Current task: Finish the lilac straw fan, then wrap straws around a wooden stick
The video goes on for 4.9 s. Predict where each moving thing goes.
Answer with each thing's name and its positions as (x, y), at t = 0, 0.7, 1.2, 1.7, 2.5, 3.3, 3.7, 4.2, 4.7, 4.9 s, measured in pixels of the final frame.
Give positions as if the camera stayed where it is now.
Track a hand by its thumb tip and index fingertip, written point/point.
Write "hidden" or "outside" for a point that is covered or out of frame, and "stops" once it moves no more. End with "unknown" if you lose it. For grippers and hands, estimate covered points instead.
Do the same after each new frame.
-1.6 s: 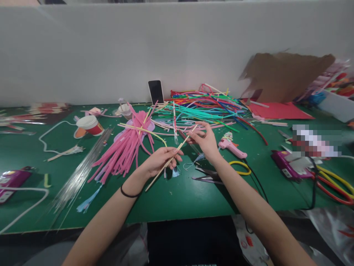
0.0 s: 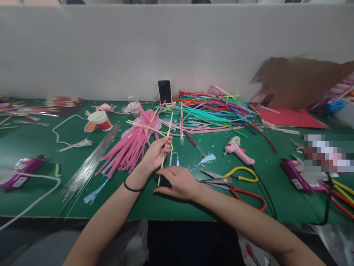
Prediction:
thin wooden stick: (166, 143) (167, 142) (167, 142) (167, 142) (186, 148) (188, 145) stops
thin wooden stick: (163, 160) (164, 159) (164, 158) (164, 158) (173, 165) (171, 167) (175, 160) stops
left hand: (169, 138)/(171, 137) (169, 138)/(173, 138) (169, 138)/(172, 138) (170, 138)/(172, 139) (188, 150)/(190, 155) (187, 150)/(189, 155) (187, 152)/(188, 158) (185, 151)/(185, 157) stops
right hand: (155, 193)/(157, 175) (155, 192)/(157, 177) (156, 189)/(157, 179) (155, 193)/(156, 180) (196, 133)/(191, 135) (184, 146)/(182, 147) (188, 142)/(189, 145) stops

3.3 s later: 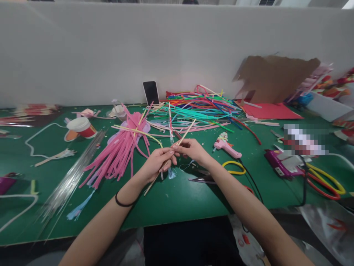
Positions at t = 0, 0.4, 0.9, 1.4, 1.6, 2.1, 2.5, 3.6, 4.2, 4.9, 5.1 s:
thin wooden stick: (177, 146) (180, 145) (180, 142) (180, 143) (178, 144) (175, 150) (174, 153) (172, 153) (172, 151) (171, 155) (172, 154)
thin wooden stick: (161, 170) (165, 162) (165, 160) (165, 161) (164, 161) (166, 163) (165, 165) (161, 164) (157, 162) (154, 164) (154, 159)
left hand: (176, 151)/(179, 156) (177, 153)/(178, 158) (175, 152)/(176, 158) (176, 153)/(176, 158) (176, 152)/(177, 156) (174, 153)/(173, 153) (175, 156)/(174, 156) (172, 154)/(172, 157) (170, 156)/(164, 159) (169, 151)/(163, 156) (165, 145)/(157, 151)
right hand: (172, 147)/(172, 149) (176, 143)/(178, 146) (177, 141)/(177, 143) (175, 142)/(177, 144) (175, 142)/(177, 144) (175, 143)/(177, 145) (173, 145)/(176, 147) (175, 142)/(177, 145) stops

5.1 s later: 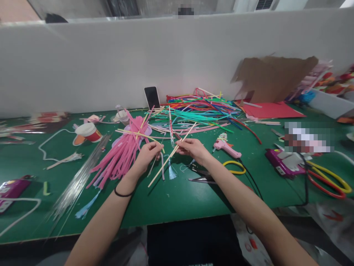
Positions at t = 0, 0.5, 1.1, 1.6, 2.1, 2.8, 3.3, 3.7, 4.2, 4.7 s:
thin wooden stick: (172, 155) (174, 150) (180, 143) (178, 143) (178, 142) (179, 141) (180, 139) stops
thin wooden stick: (155, 160) (163, 159) (160, 164) (159, 166) (160, 167) (161, 166) (162, 166) (162, 166) (161, 167) (158, 166)
left hand: (165, 147)/(158, 153) (176, 154)/(178, 148) (173, 155)/(176, 156) (174, 152)/(175, 160) (173, 152)/(174, 160) (173, 153)/(178, 159) (173, 153)/(180, 158) (173, 154)/(179, 158) (174, 153)/(174, 154) (173, 153)/(174, 152)

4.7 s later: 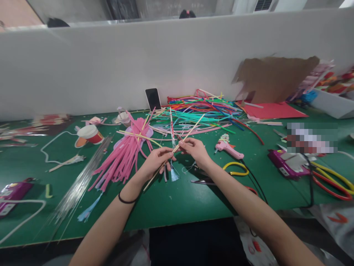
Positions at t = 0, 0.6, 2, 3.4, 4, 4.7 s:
thin wooden stick: (184, 140) (182, 139) (182, 139) (177, 153) (190, 135) (180, 145)
left hand: (176, 155)/(176, 153) (174, 152)/(173, 154) (175, 152)/(173, 155) (176, 153)/(178, 157) (173, 149)/(169, 140) (173, 154)/(176, 150)
right hand: (179, 142)/(181, 145) (175, 146)/(175, 146) (175, 148)/(176, 150) (181, 144)/(175, 137) (185, 137)/(180, 145) (194, 135)/(190, 136)

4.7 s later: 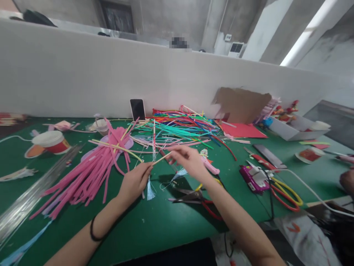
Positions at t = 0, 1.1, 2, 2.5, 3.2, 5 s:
thin wooden stick: (159, 160) (152, 168) (151, 171) (148, 168) (135, 143) (138, 153)
scissors with red and yellow handles: (198, 196) (198, 196) (197, 196) (187, 197) (176, 165) (173, 163)
left hand: (152, 170)/(156, 165) (155, 170)/(156, 168) (157, 173)/(157, 173) (154, 169)/(153, 171) (153, 141)/(154, 139) (142, 166)/(139, 150)
right hand: (174, 152)/(170, 152) (203, 167)/(205, 166) (199, 185)/(197, 181) (204, 206)/(198, 193) (173, 166)/(169, 173) (167, 158)/(168, 175)

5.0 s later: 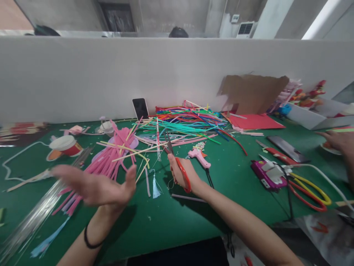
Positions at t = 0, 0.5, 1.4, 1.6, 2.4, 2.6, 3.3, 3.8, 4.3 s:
thin wooden stick: (139, 152) (134, 156) (141, 152) (143, 155) (142, 158) (142, 155) (143, 151) (144, 167) (152, 162)
scissors with red and yellow handles: (175, 160) (174, 163) (177, 160) (179, 158) (177, 161) (176, 162) (179, 168) (180, 183) (180, 183)
left hand: (143, 165)/(139, 149) (153, 152)/(155, 152) (163, 146)/(160, 153) (162, 148)/(163, 150) (159, 150)/(161, 149) (160, 148)/(159, 155) (147, 149)/(150, 147) (161, 167)/(164, 168) (136, 154)/(131, 149)
right hand: (169, 156)/(172, 172) (164, 159)/(170, 175) (170, 157)/(176, 164) (171, 155)/(176, 169) (172, 161)/(177, 169) (170, 163)/(177, 169) (178, 173)/(187, 174) (162, 164)/(164, 166) (172, 155)/(172, 157)

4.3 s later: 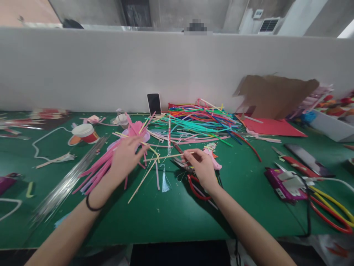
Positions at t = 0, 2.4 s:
thin wooden stick: (165, 157) (179, 135)
right hand: (185, 152)/(184, 154) (175, 163)/(175, 164)

